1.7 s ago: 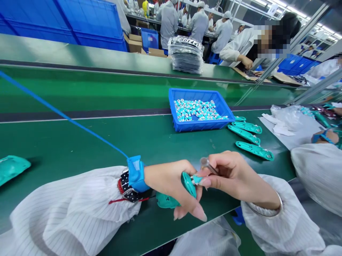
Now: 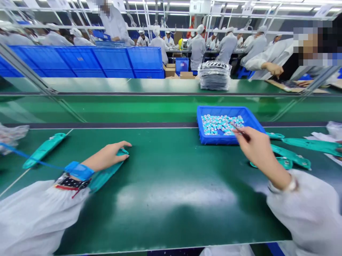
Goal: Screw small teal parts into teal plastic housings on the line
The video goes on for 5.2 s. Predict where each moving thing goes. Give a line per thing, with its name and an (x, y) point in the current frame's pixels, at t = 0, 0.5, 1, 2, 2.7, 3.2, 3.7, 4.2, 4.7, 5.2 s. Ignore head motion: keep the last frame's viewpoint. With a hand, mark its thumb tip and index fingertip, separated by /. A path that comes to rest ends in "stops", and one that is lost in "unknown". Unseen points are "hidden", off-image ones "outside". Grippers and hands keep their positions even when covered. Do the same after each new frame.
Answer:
teal plastic housing: (108, 171) (202, 183) (202, 178) (202, 184) (202, 186) (202, 184) (202, 185) (201, 182) stops
metal screwdriver rod: (239, 132) (208, 122) (256, 140) (224, 158) (218, 166) (237, 160) (228, 159) (244, 172) (207, 216) (212, 215)
left hand: (132, 154)/(132, 147) (213, 163)/(214, 162) (213, 157)/(210, 159) (212, 158)/(209, 162) (211, 157)/(209, 163) (211, 157)/(208, 162) (211, 157)/(208, 162) stops
right hand: (234, 135)/(232, 135) (203, 120)/(207, 125) (285, 105)/(261, 134) (230, 156)/(218, 150) (217, 166)/(206, 167) (243, 155)/(231, 157) (230, 159)/(221, 163) (251, 169)/(235, 170) (201, 221)/(196, 218) (204, 219)/(210, 227)

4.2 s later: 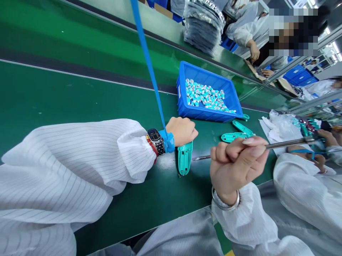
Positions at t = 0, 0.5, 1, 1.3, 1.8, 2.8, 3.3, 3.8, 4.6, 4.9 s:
metal screwdriver rod: (251, 149) (192, 182) (193, 180) (205, 173) (200, 170) (206, 163) (199, 165) (195, 170) (251, 192) (237, 174)
right hand: (256, 146)/(243, 147) (187, 187)/(182, 185) (187, 184)/(192, 189) (195, 177)/(189, 178) (192, 175)/(187, 176) (192, 170)/(193, 170) (188, 172)/(189, 174) (185, 173)/(186, 176) (318, 190)/(269, 205) (254, 165)/(224, 181)

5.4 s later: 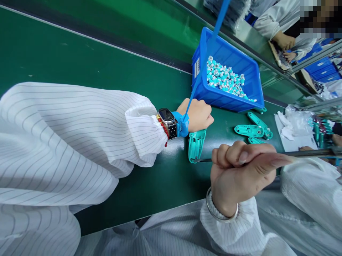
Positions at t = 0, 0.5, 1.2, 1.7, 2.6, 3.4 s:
teal plastic housing: (197, 141) (197, 140) (196, 140) (202, 140) (208, 136) (217, 152)
metal screwdriver rod: (262, 156) (247, 137) (254, 147) (238, 82) (267, 110) (244, 149)
small teal and white part: hidden hidden hidden hidden (249, 109) (231, 148)
left hand: (208, 115)/(202, 117) (209, 114)/(202, 115) (209, 114)/(203, 116) (220, 123)/(211, 114) (239, 133)/(217, 135) (243, 177)/(215, 164)
right hand: (287, 154)/(244, 164) (269, 132)/(234, 150) (278, 136)/(244, 151) (230, 89)/(232, 83) (255, 105)/(246, 108) (236, 154)/(235, 155)

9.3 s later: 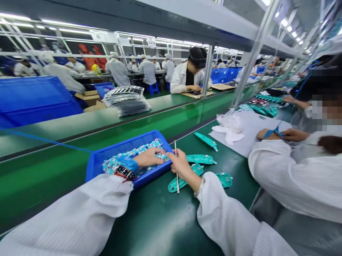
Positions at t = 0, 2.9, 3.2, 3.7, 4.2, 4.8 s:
blue plastic parts tray: (131, 161) hidden hidden hidden (131, 169) (121, 178)

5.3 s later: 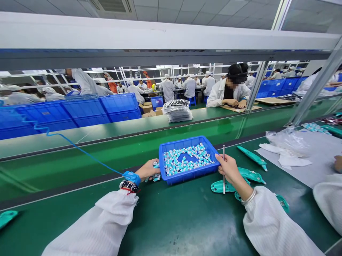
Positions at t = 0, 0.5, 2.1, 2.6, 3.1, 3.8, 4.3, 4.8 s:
teal plastic housing: (6, 218) (6, 218) outside (66, 249) (170, 231) (167, 231) stops
metal screwdriver rod: (224, 169) (224, 169) (229, 172) (242, 169) (195, 193) (182, 194) (173, 199) (174, 199)
blue plastic parts tray: (189, 159) (190, 159) (194, 163) (187, 158) stops
handful of small teal parts: (154, 173) (153, 183) (143, 186) stops
left hand: (165, 171)/(163, 165) (164, 171)/(164, 167) (15, 224)/(14, 221) unknown
right hand: (215, 153)/(217, 157) (214, 153)/(218, 157) (224, 162)/(222, 158) (238, 154)/(234, 153) (206, 171)/(196, 188) (192, 174)/(185, 194) (174, 195)/(167, 206) (179, 189)/(172, 198)

